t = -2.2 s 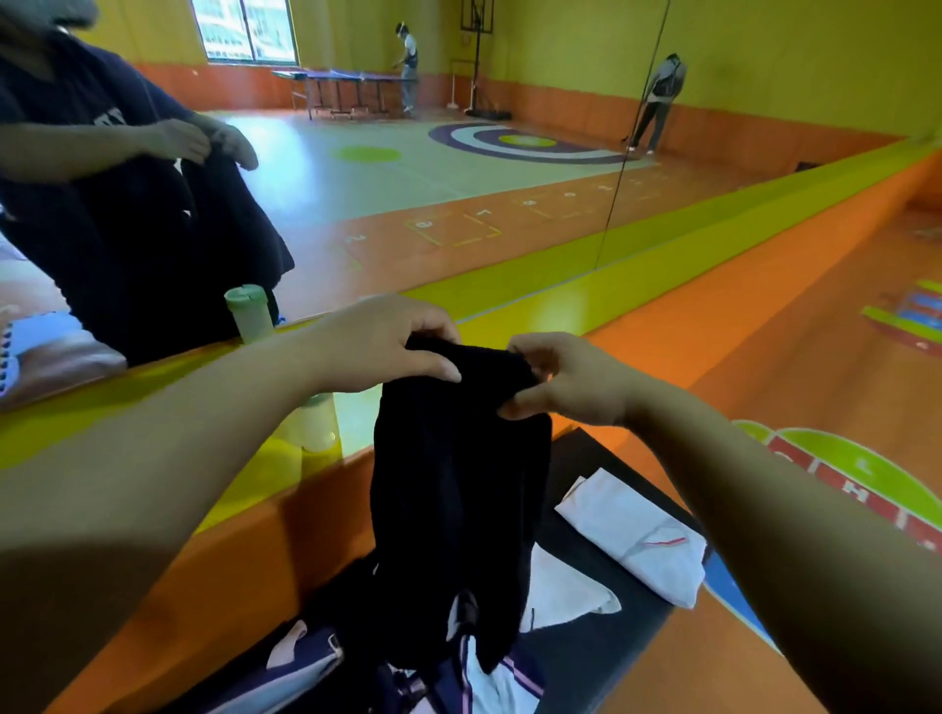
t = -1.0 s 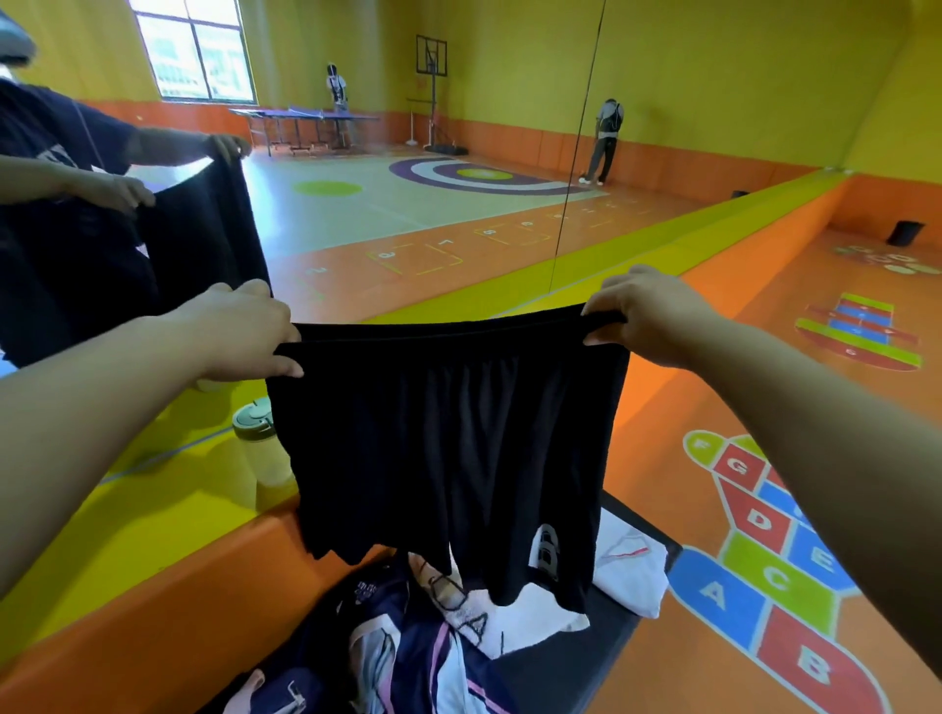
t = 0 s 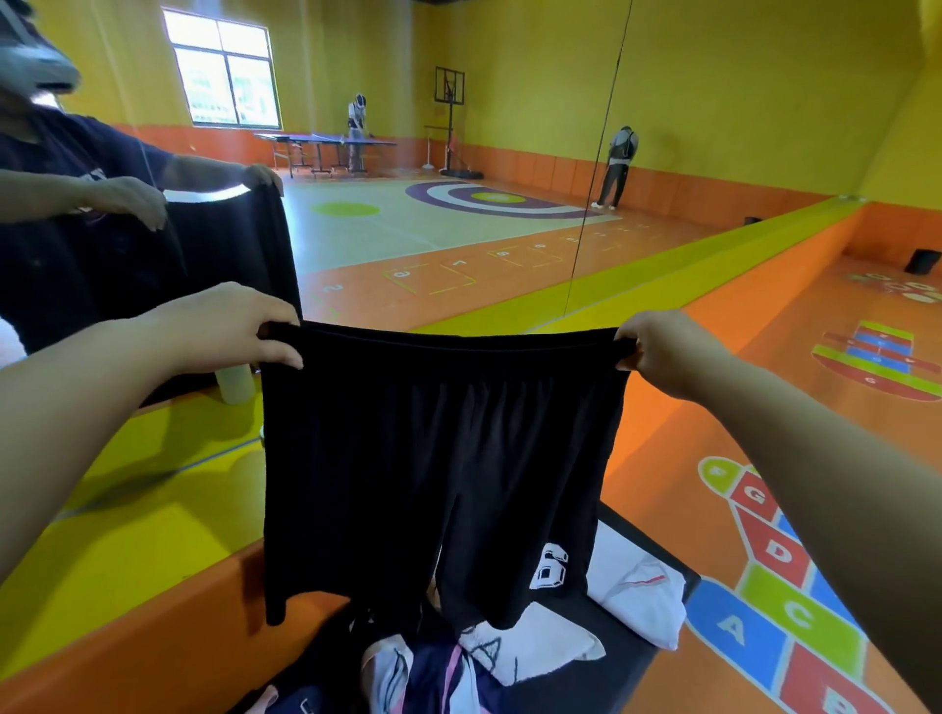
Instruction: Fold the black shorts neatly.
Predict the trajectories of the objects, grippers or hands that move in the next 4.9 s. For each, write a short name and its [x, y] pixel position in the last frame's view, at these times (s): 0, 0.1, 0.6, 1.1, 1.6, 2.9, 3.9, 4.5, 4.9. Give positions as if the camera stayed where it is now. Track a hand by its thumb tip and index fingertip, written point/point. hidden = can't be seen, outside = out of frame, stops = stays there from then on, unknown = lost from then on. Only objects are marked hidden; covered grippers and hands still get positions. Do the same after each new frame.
black shorts: [439, 471] [436, 470] [421, 461] [450, 525] [431, 549] [445, 540] [410, 502] [531, 543] [598, 602]
left hand: [308, 361]/[295, 348] [302, 360]/[284, 347] [267, 332]/[255, 323] [305, 385]/[295, 384] [402, 428]/[392, 422] [399, 501]/[403, 470] [427, 411]/[415, 399] [480, 466]/[467, 450] [549, 537]/[545, 513]
right hand: [623, 356]/[619, 355] [616, 362]/[615, 361] [588, 370]/[610, 366] [562, 401]/[587, 393] [469, 429]/[479, 428] [494, 425]/[479, 418] [501, 472]/[493, 420] [587, 489]/[594, 474] [673, 600]/[672, 575]

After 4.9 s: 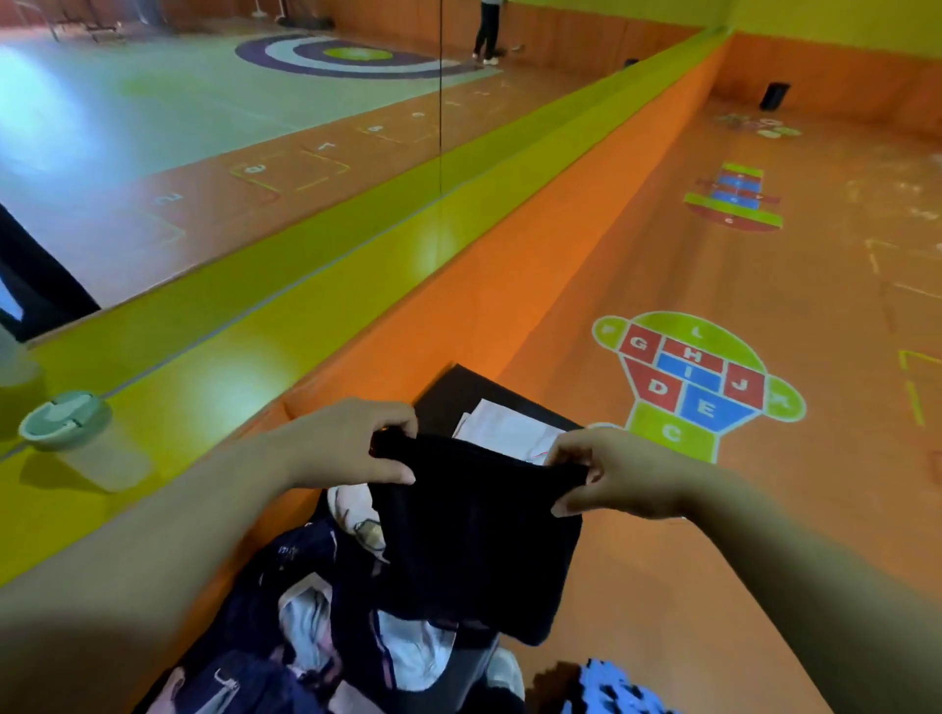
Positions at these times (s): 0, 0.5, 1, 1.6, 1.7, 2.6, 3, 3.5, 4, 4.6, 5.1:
black shorts: [474, 533] [526, 423] [529, 395] [514, 442] [514, 437] [509, 452] [505, 462] [498, 459] [478, 508] [484, 512] [473, 524]
white printed towel: [356, 518] [356, 518] [356, 518] [356, 518] [356, 518] [356, 518] [387, 518] [382, 507] [362, 482] [371, 500] [371, 500]
right hand: [549, 509]/[547, 483] [591, 363]/[600, 354] [577, 448]/[572, 439] [551, 510]/[553, 498] [553, 483]/[552, 474] [549, 491]/[561, 481] [540, 491]/[557, 492] [521, 497]/[532, 500] [495, 560]/[508, 557] [514, 559]/[512, 518] [499, 567]/[502, 539]

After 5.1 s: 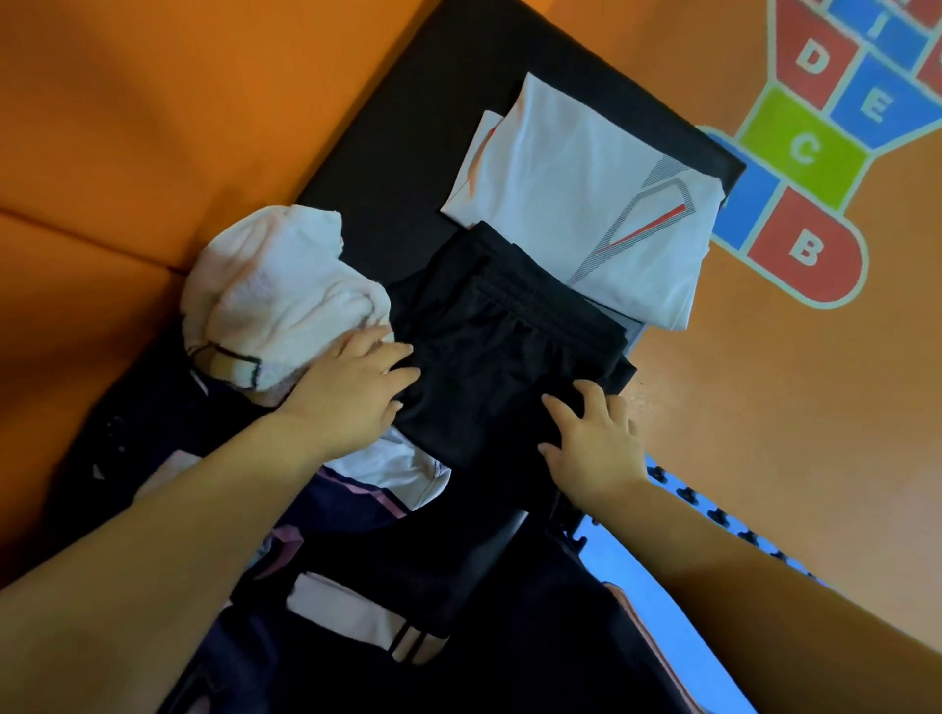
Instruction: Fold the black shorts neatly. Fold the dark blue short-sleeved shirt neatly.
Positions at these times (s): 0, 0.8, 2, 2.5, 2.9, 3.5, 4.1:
black shorts: [500, 361] [505, 402] stops
dark blue volleyball shirt: [339, 486] [141, 545] hidden hidden hidden hidden hidden
left hand: [389, 409]/[408, 374] [279, 486]/[301, 475] unknown
right hand: [543, 439]/[550, 385] [363, 530]/[366, 453] unknown

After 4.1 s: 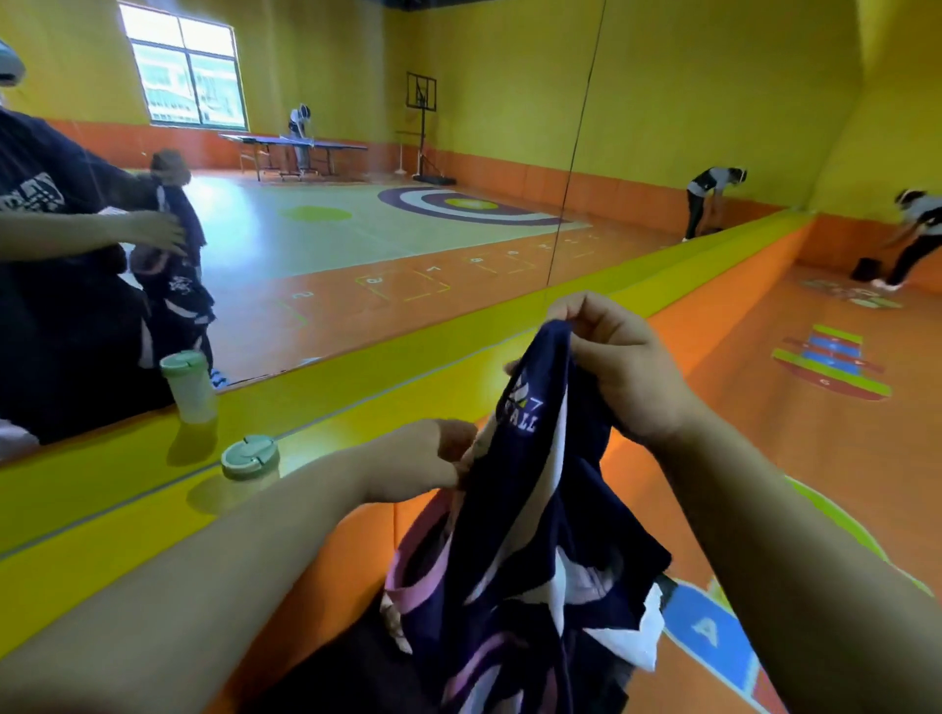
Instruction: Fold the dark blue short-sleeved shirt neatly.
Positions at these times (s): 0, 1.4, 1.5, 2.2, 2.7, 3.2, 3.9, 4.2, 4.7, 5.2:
dark blue volleyball shirt: [523, 545] [372, 553] [382, 546] [431, 530] [439, 489] [416, 495] [412, 471] [398, 459] [380, 463] [396, 490]
left hand: [473, 482]/[484, 475] [349, 433]/[362, 408] [354, 426]/[361, 407] [294, 393]/[333, 380] [300, 304]/[308, 324] [281, 327]/[299, 311] [278, 240]/[254, 258] [229, 209]/[245, 218] [203, 174]/[204, 199] [105, 159]/[120, 163]
right hand: [541, 331]/[551, 330] [490, 448]/[480, 438] [501, 441]/[483, 431] [551, 371]/[538, 378] [559, 335]/[556, 344] [544, 310]/[548, 338] [586, 249]/[582, 264] [598, 234]/[592, 255] [581, 219]/[577, 254] [655, 216]/[638, 223]

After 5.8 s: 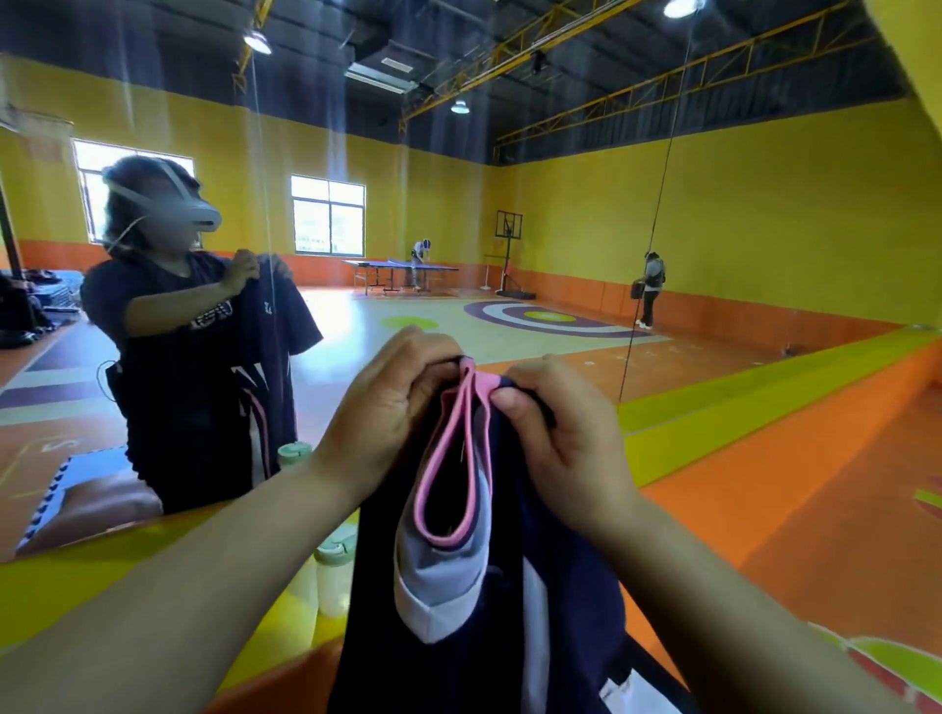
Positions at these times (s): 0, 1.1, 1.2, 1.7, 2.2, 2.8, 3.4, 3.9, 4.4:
dark blue volleyball shirt: [486, 574] [413, 591] [406, 589] [384, 596] [428, 549] [548, 551] [663, 589] [757, 462] [726, 603]
left hand: [464, 357]/[466, 352] [406, 442]/[425, 441] [407, 438]/[429, 431] [391, 397]/[401, 404] [425, 392]/[407, 391] [499, 390]/[484, 368] [617, 439]/[624, 431] [705, 371]/[716, 369] [659, 596]/[686, 576]
right hand: [507, 380]/[498, 384] [430, 501]/[435, 505] [428, 518]/[426, 517] [423, 543]/[424, 551] [499, 521]/[517, 528] [653, 430]/[658, 445] [789, 557]/[790, 553] [882, 443]/[860, 441] [837, 689]/[817, 677]

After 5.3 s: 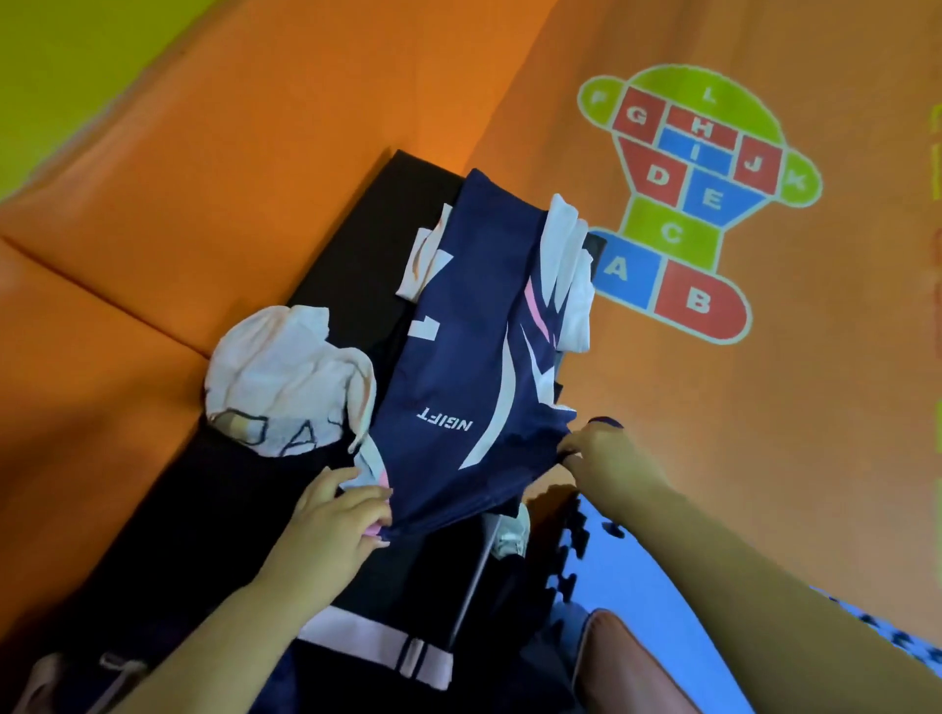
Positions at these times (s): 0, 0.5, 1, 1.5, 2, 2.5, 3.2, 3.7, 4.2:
dark blue volleyball shirt: [478, 361] [469, 351] [460, 341] [478, 366] [480, 363] [481, 359] [484, 326] stops

